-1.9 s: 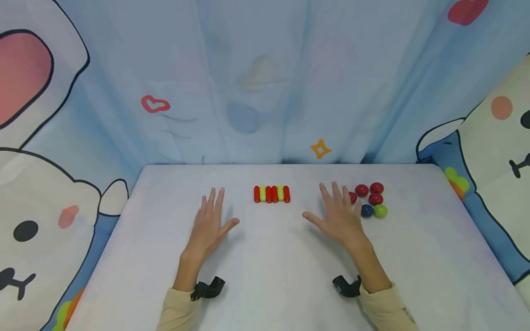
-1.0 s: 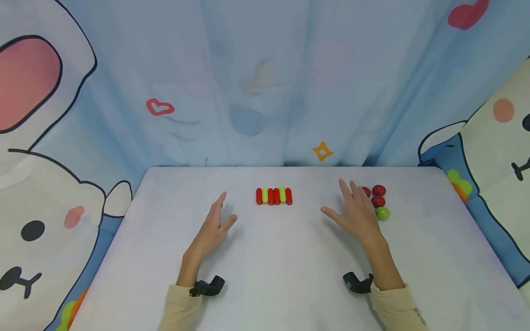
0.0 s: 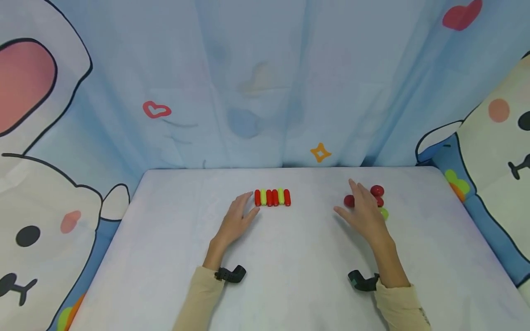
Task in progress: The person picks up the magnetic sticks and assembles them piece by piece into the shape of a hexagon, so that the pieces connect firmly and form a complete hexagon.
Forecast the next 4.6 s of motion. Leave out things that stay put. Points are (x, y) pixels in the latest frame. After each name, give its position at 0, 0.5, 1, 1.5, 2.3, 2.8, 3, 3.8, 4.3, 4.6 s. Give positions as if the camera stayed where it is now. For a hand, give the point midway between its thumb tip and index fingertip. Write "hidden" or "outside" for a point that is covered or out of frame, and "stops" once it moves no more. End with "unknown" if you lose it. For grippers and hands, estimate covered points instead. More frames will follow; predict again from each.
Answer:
red magnetic stick: (258, 198) (257, 197) (254, 198) (255, 198) (248, 209) (247, 211) (248, 212) (248, 211) (250, 216) (252, 216)
red magnetic ball: (349, 200) (349, 200) (347, 202) (346, 202) (345, 203) (344, 203) (341, 205) (319, 204) (312, 206) (300, 211)
left hand: (271, 199) (274, 203) (269, 201) (271, 203) (263, 208) (264, 210) (264, 211) (265, 211) (267, 214) (268, 214)
right hand: (356, 194) (355, 201) (352, 204) (349, 205) (351, 203) (352, 202) (350, 204) (332, 198) (329, 199) (317, 205)

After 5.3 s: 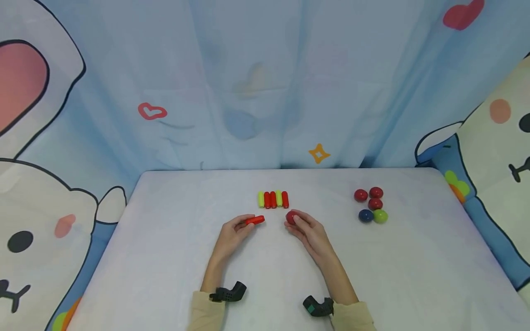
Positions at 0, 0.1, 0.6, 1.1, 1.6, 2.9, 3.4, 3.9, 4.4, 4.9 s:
red magnetic stick: (255, 220) (255, 220) (256, 221) (256, 222) (258, 222) (261, 227) (260, 226) (257, 227) (253, 230) (251, 231)
red magnetic ball: (292, 218) (292, 218) (288, 217) (282, 220) (280, 222) (277, 225) (276, 227) (273, 225) (269, 228) (267, 229)
left hand: (270, 219) (270, 218) (272, 219) (272, 219) (274, 220) (277, 224) stops
right hand: (307, 211) (307, 211) (303, 210) (296, 215) (294, 217) (292, 221) (291, 223) (290, 223) (288, 227) (288, 229)

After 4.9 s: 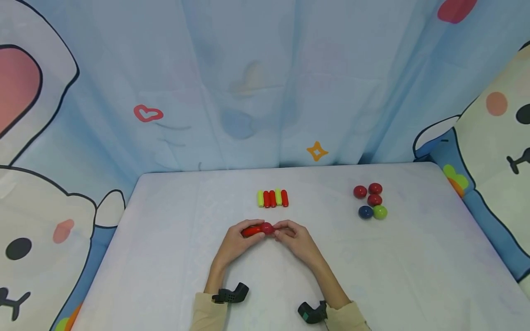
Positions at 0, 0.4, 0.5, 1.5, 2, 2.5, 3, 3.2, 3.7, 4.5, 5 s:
red magnetic stick: (251, 231) (249, 231) (249, 232) (234, 223) (235, 224) (235, 224) (235, 224) (236, 224) (236, 225) (238, 226) (243, 229)
red magnetic ball: (267, 228) (262, 227) (262, 227) (242, 215) (243, 216) (243, 216) (244, 217) (245, 217) (244, 217) (247, 217) (254, 221)
yellow-green magnetic stick: (278, 197) (278, 197) (278, 197) (278, 197) (278, 197) (278, 197) (279, 199) (280, 199) (280, 198) (276, 198) (279, 215)
red magnetic stick: (285, 198) (285, 198) (285, 198) (285, 198) (285, 201) hidden hidden hidden hidden hidden (297, 205)
left hand: (279, 226) (278, 225) (278, 226) (260, 212) (262, 212) (262, 212) (262, 212) (263, 213) (263, 213) (265, 213) (272, 218)
right hand: (288, 228) (284, 229) (284, 229) (288, 198) (292, 197) (292, 201) (294, 203) (295, 204) (298, 202) (292, 196) (295, 210)

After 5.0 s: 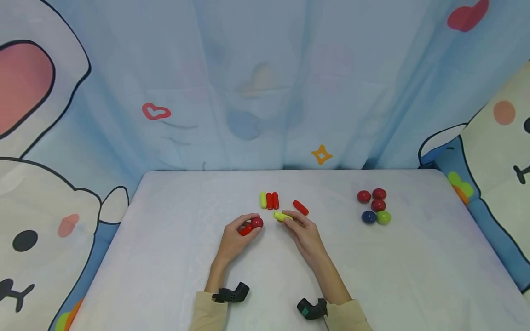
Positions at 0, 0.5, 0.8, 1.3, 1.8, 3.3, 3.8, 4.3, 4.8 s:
red magnetic stick: (245, 230) (247, 231) (249, 233) (249, 233) (247, 233) (225, 231) (219, 236) stops
yellow-green magnetic stick: (282, 217) (280, 221) (278, 223) (277, 224) (271, 225) (260, 226) (253, 225) stops
right hand: (298, 213) (295, 218) (293, 220) stops

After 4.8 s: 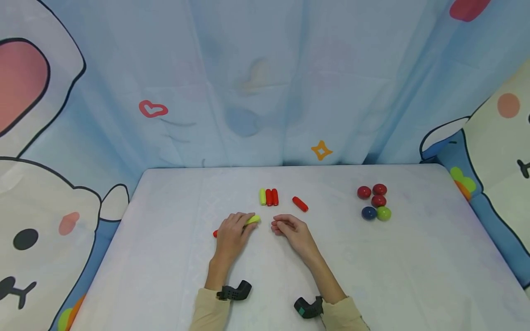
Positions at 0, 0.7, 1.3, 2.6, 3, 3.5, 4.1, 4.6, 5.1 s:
blue magnetic ball: (369, 212) (369, 212) (369, 212) (369, 212) (372, 214) (369, 213) (362, 213) (357, 213) (333, 201)
right hand: (289, 219) (293, 215) (306, 208) (368, 197) (379, 202) (376, 204) (369, 205) (367, 208) (345, 198)

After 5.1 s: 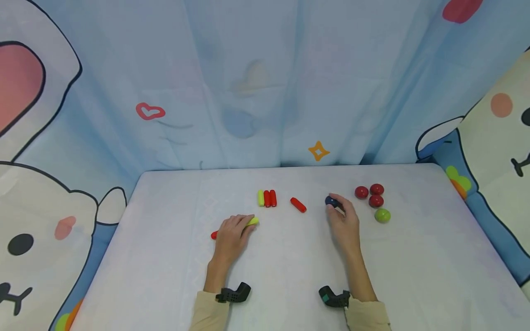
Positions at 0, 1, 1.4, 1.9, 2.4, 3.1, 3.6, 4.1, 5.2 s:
red magnetic stick: (215, 235) (220, 235) (219, 236) (219, 237) (220, 236) (212, 227) (205, 235) (206, 240) (204, 244)
yellow-green magnetic stick: (252, 222) (259, 226) (260, 226) (260, 228) (257, 231) (247, 221) (238, 222) stops
blue magnetic ball: (331, 201) (277, 223) (275, 223) (273, 226) (272, 227) (258, 219) (249, 216) (247, 215) (243, 216)
left hand: (270, 219) (277, 224) (276, 224) (278, 226) (276, 227) (267, 218) (258, 217) (262, 213) (261, 213)
right hand: (342, 198) (291, 216) (289, 219) (286, 221) (285, 223) (287, 221) (288, 222) (290, 220) (304, 213)

